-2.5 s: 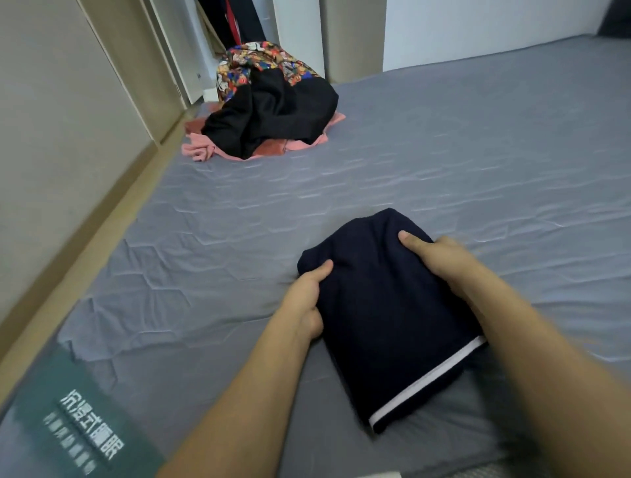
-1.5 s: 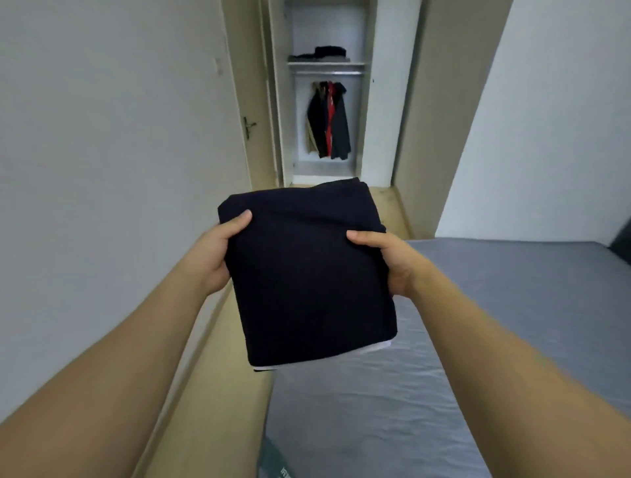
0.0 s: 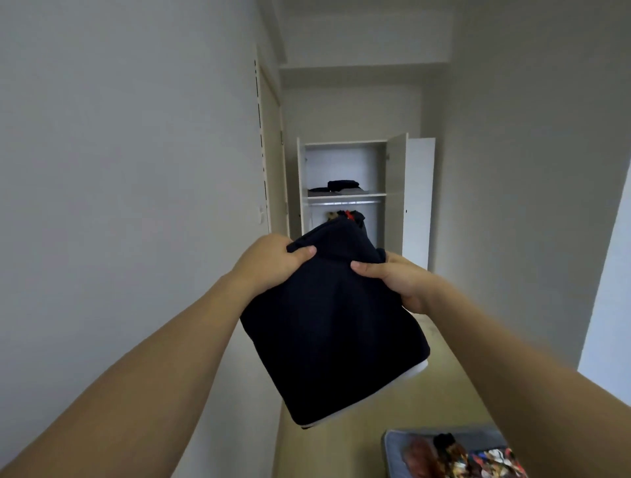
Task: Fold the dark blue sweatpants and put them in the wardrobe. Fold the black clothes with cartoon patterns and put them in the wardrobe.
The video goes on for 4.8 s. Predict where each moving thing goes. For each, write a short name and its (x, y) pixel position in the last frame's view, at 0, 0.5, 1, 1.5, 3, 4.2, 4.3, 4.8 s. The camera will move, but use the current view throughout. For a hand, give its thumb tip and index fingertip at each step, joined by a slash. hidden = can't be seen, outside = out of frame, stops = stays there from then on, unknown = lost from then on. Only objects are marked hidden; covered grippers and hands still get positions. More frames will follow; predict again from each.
dark blue sweatpants: (333, 323) (343, 245) (345, 210) (351, 202) (319, 196) hidden hidden hidden
left hand: (314, 246)/(294, 271) (341, 211)/(330, 222) (343, 188)/(338, 196) (347, 185)/(344, 191) (315, 190)/(310, 189) (375, 189)/(377, 186) (380, 190)/(383, 187) (403, 198)/(408, 194)
right hand: (349, 266)/(347, 261) (361, 229)/(362, 223) (357, 194)/(357, 192) (359, 188)/(359, 188) (322, 192)/(321, 191) (382, 191)/(388, 187) (386, 192)/(392, 188) (406, 204)/(415, 200)

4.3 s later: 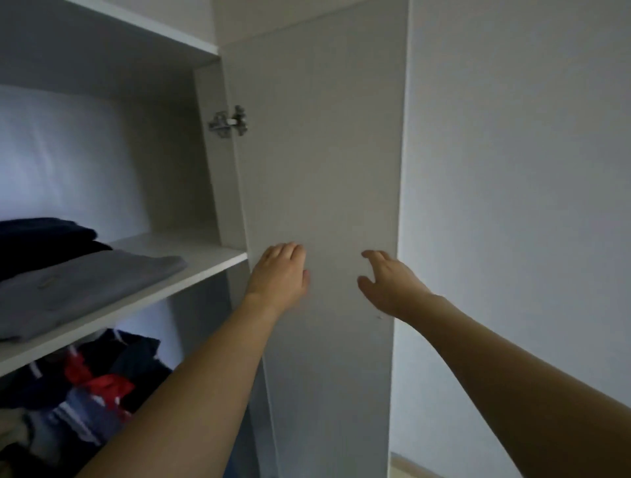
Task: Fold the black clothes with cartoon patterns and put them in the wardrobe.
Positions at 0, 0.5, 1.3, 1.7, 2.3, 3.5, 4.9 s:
left hand: (304, 269)/(300, 248) outside unknown
right hand: (359, 276)/(365, 250) outside unknown

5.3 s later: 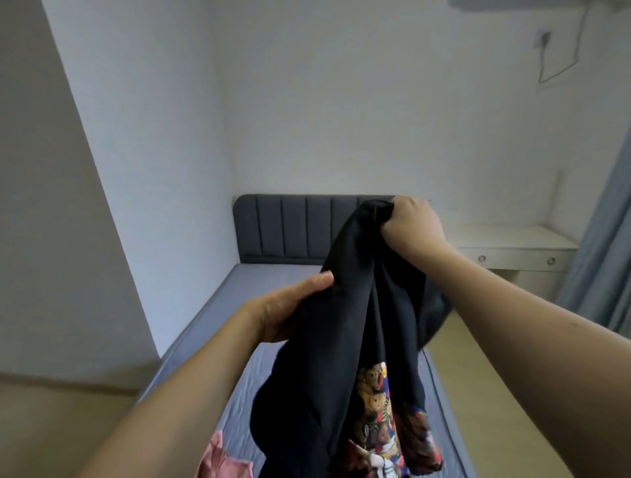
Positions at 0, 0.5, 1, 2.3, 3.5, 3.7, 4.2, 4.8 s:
black sweatshirt with cartoon bear pattern: (350, 355) (342, 363) (299, 356) (291, 457) (296, 433) (303, 434) (317, 446) (315, 460)
left hand: (340, 284)/(348, 308) (253, 306)/(245, 304) (203, 254)/(205, 256) (313, 471)/(309, 452) (326, 430)/(321, 414) (328, 431)/(321, 416) outside/(349, 462) outside
right hand: (394, 220)/(393, 221) (374, 276)/(379, 274) (352, 354)/(365, 341) (347, 462)/(363, 445) (351, 423)/(369, 414) (355, 434)/(362, 435) outside outside

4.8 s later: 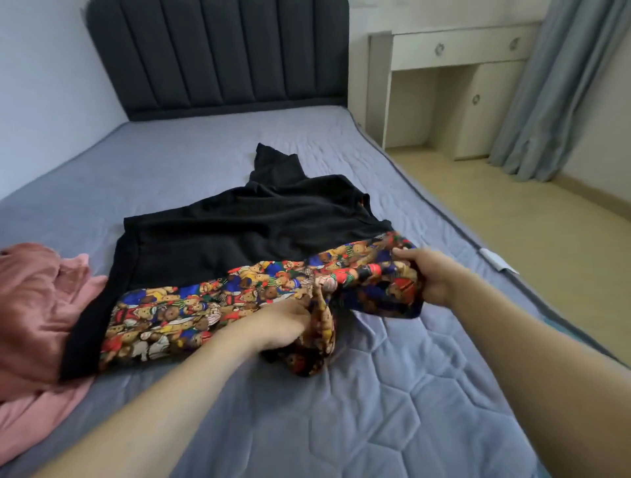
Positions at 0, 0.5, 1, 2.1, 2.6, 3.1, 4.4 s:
black sweatshirt with cartoon bear pattern: (246, 258) (255, 257) (272, 268) (277, 266) (280, 263) (265, 249) (280, 255)
left hand: (313, 320)/(323, 326) (418, 305)/(349, 287) (394, 279)/(420, 273) (448, 437)/(472, 431) (369, 335)/(367, 339) (290, 248)/(288, 249) (301, 203)/(293, 212)
right hand: (387, 255)/(378, 260) (466, 212)/(480, 189) (468, 311)/(430, 314) (521, 381)/(540, 368) (469, 367)/(472, 293) (411, 290)/(415, 288) (399, 267)/(402, 275)

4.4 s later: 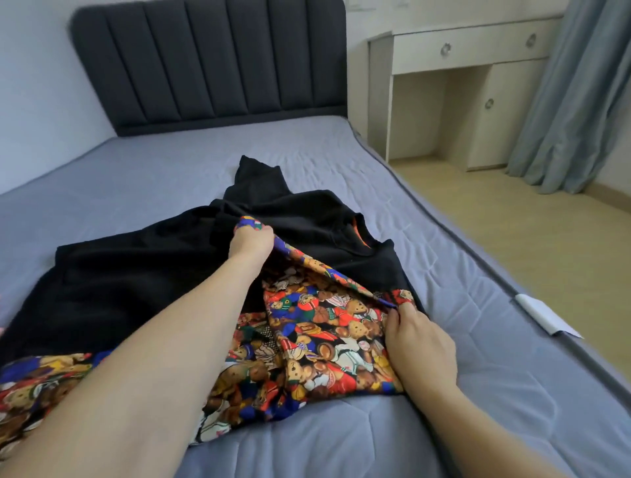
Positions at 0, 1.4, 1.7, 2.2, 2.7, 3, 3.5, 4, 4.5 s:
black sweatshirt with cartoon bear pattern: (232, 301) (279, 392) (278, 376) (278, 385) (269, 389) (274, 363) (283, 305) (282, 298) (313, 332)
left hand: (267, 228)/(260, 238) outside (351, 458)/(336, 390) outside outside/(176, 443) (254, 320)/(241, 293) (259, 212)/(241, 218) (280, 182)/(285, 179) (397, 221)/(363, 230)
right hand: (398, 319)/(401, 331) (612, 355)/outside (413, 346)/(420, 307) (244, 366)/(258, 327) (251, 354)/(267, 312) (310, 292)/(324, 260) (307, 264)/(314, 239) (331, 237)/(338, 226) (485, 257)/(454, 273)

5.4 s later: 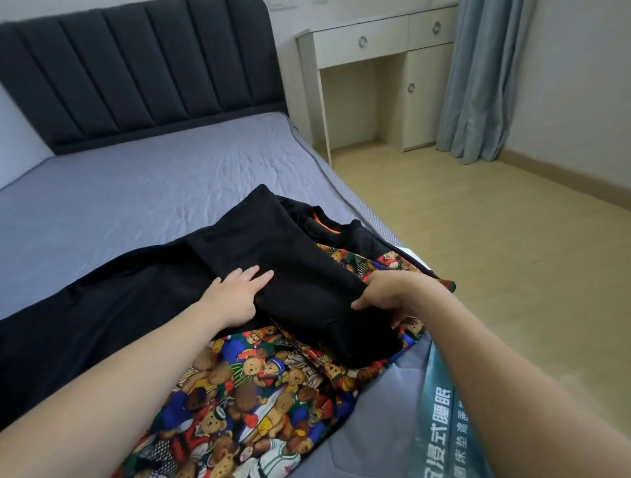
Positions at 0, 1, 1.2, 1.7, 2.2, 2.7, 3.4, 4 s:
black sweatshirt with cartoon bear pattern: (217, 330) (249, 308) (249, 315) (250, 312) (246, 317) (251, 316) (230, 318) (99, 373)
left hand: (244, 301)/(272, 270) (264, 226)/(257, 219) (267, 210)/(270, 194) (275, 237)/(283, 235) (285, 219)/(270, 211) (300, 239)/(294, 229) (267, 244)/(262, 233) outside
right hand: (354, 304)/(363, 301) (307, 253)/(318, 232) (347, 245)/(368, 221) (337, 254)/(339, 250) (307, 261)/(321, 238) (308, 266)/(325, 243) (336, 284)/(349, 264) outside

